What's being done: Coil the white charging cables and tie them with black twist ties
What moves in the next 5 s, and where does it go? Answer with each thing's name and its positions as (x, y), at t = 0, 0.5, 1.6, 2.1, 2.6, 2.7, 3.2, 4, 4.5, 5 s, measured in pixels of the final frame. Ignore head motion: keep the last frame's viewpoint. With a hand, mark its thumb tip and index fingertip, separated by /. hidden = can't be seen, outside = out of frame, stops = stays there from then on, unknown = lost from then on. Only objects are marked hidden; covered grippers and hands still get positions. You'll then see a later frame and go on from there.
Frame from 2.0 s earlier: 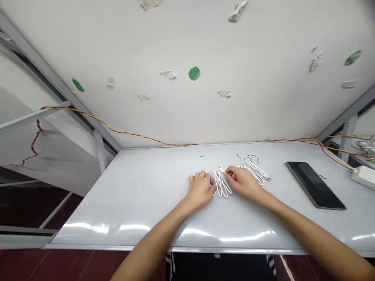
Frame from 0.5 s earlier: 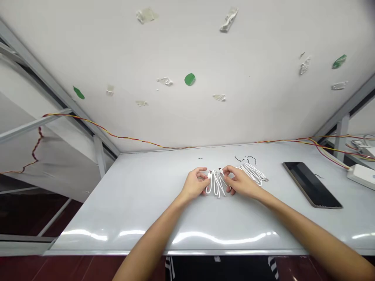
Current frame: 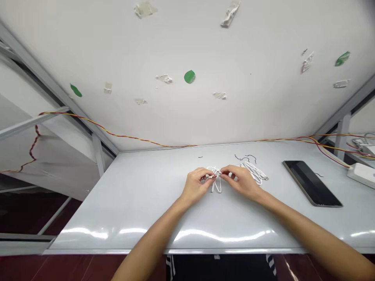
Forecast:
white charging cable: (216, 178) (218, 173) (203, 200) (204, 197) (215, 171) (216, 173) (217, 188) (217, 190) (219, 183) (222, 183)
left hand: (215, 179)/(217, 177) (217, 181)/(221, 180) (138, 187)/(137, 187) (201, 185)/(204, 193) (218, 175)/(220, 167) (217, 176)/(218, 166) (224, 183)/(224, 189) (221, 177)/(219, 189) (218, 175)/(218, 176) (222, 180)/(218, 193)
right hand: (222, 176)/(220, 176) (225, 179)/(216, 182) (270, 177)/(270, 181) (206, 193)/(205, 190) (212, 174)/(210, 171) (213, 174)/(209, 173) (221, 173)/(218, 176) (217, 182)/(215, 185) (217, 177)/(218, 184) (225, 168)/(225, 173)

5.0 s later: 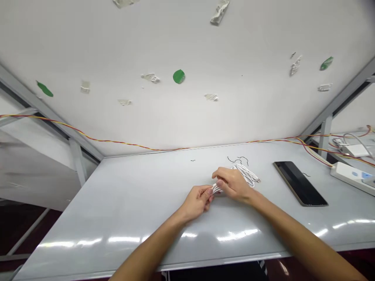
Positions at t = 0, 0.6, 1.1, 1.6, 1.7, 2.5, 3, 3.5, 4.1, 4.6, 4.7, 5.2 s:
white charging cable: (216, 189) (212, 182) (212, 181) (204, 178) (204, 178) (206, 181) (207, 181) (206, 183) (208, 185) (208, 178) (210, 179) (179, 162)
white charging cable: (244, 175) (244, 175) (244, 175) (244, 175) (244, 175) (244, 175) (244, 175) (244, 175) (244, 175) (244, 175) (244, 175) (238, 180)
black twist tie: (244, 158) (242, 157) (226, 168) (205, 183) (204, 183) (206, 183) (206, 183) (207, 184) (209, 185) (209, 179) (210, 180) (178, 167)
left hand: (215, 187)/(211, 200) (211, 182)/(215, 182) (210, 183)/(210, 177) (204, 178)/(203, 182) (204, 179)/(204, 181) (207, 181)/(207, 185) (210, 183)/(208, 182) (214, 190)/(208, 179) (209, 185)/(203, 169) (211, 188)/(209, 179) (208, 187)/(209, 181) (171, 176)/(178, 170)
right hand: (219, 173)/(218, 178) (244, 157)/(246, 160) (209, 182)/(211, 177) (208, 186)/(206, 188) (211, 186)/(205, 190) (211, 190)/(203, 192) (215, 185)/(205, 186) (217, 182)/(210, 185) (215, 182)/(212, 186) (213, 178)/(214, 182) (212, 180)/(214, 184) (233, 165)/(235, 165)

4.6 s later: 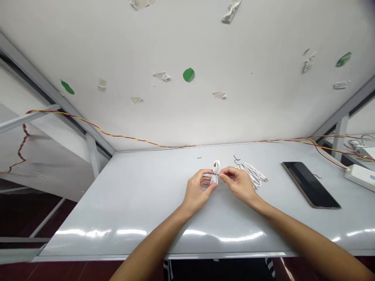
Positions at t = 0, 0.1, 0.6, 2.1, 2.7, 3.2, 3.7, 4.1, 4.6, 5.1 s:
white charging cable: (215, 173) (216, 174) (186, 158) (163, 169) stops
white charging cable: (249, 176) (249, 176) (244, 178) (215, 194) (215, 192) (215, 190) (214, 180) (215, 178) (217, 184) (217, 185)
black twist tie: (216, 174) (217, 176) (185, 163) (164, 168) stops
left hand: (217, 184)/(215, 175) (214, 183)/(215, 177) (178, 171)/(185, 165) (202, 183)/(205, 184) (213, 191)/(210, 184) (203, 188)/(210, 179) (206, 173)/(203, 169) (213, 181)/(215, 177) (215, 184)/(218, 183) (213, 180)/(214, 178)
right hand: (220, 174)/(220, 178) (218, 176)/(220, 180) (240, 163)/(241, 163) (220, 179)/(223, 184) (216, 189)/(217, 192) (221, 187)/(224, 190) (225, 175)/(223, 172) (218, 181)/(218, 181) (223, 182)/(218, 184) (220, 179)/(220, 178)

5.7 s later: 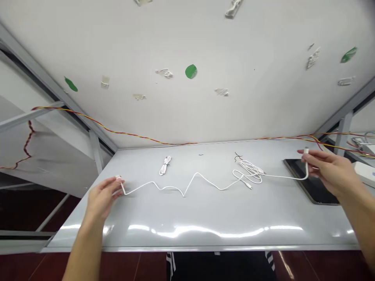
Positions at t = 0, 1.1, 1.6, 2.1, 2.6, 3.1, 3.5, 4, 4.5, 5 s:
white charging cable: (205, 180) (208, 186) (211, 174) (214, 175) (218, 185) (208, 169) (206, 168) (206, 168) (209, 170) (215, 178)
black twist tie: (237, 157) (237, 157) (237, 157) (237, 157) (237, 157) (237, 156) (233, 154) (214, 165) (215, 160) (210, 170)
left hand: (126, 180)/(121, 179) (204, 175)/(202, 177) (210, 169)/(217, 171) unknown
right hand: (300, 155)/(301, 157) (214, 182)/(215, 181) (212, 171)/(213, 169) (215, 170)/(213, 165) (216, 174)/(221, 184) (231, 158)/(233, 159) (235, 157)/(234, 160) (217, 173)/(216, 174) (219, 169)/(216, 172) (218, 175)/(221, 173)

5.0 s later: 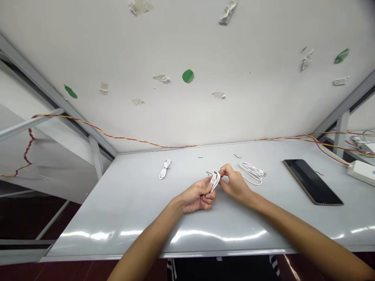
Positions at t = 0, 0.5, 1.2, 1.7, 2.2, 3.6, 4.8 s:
white charging cable: (214, 181) (208, 173) (209, 177) (209, 178) (211, 178) (214, 178) (170, 164)
left hand: (216, 186)/(217, 184) (210, 174)/(208, 184) (214, 177)/(215, 182) (213, 178)/(216, 179) (214, 179)/(215, 176) (215, 185)/(217, 173) (186, 171)/(190, 167)
right hand: (218, 177)/(220, 176) (216, 180)/(209, 175) (218, 178)/(213, 184) (218, 177)/(212, 180) (219, 178)/(210, 178) (218, 182)/(217, 187) (242, 166)/(249, 169)

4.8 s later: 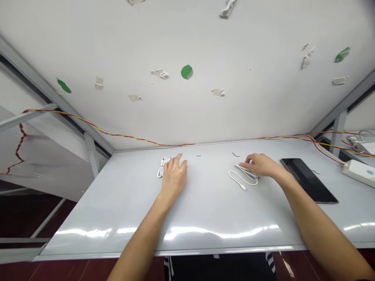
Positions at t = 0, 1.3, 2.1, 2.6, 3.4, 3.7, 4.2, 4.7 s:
white charging cable: (246, 175) (212, 172) (208, 191) (208, 215) (215, 186) (213, 173) (209, 174) (207, 172)
left hand: (184, 170)/(188, 166) (205, 180)/(212, 177) (137, 174)/(139, 176) unknown
right hand: (240, 165)/(247, 168) (223, 172)/(218, 174) (278, 155)/(276, 155) (290, 170)/(289, 172) (212, 176)/(214, 175) (212, 169)/(215, 167) (214, 172)/(213, 169) (212, 177)/(211, 173)

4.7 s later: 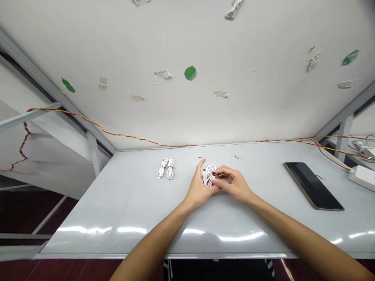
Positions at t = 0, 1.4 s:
white charging cable: (209, 176) (218, 196)
left hand: (223, 186)/(205, 161) (233, 208)/(230, 195)
right hand: (214, 180)/(212, 176) (218, 185)/(225, 197)

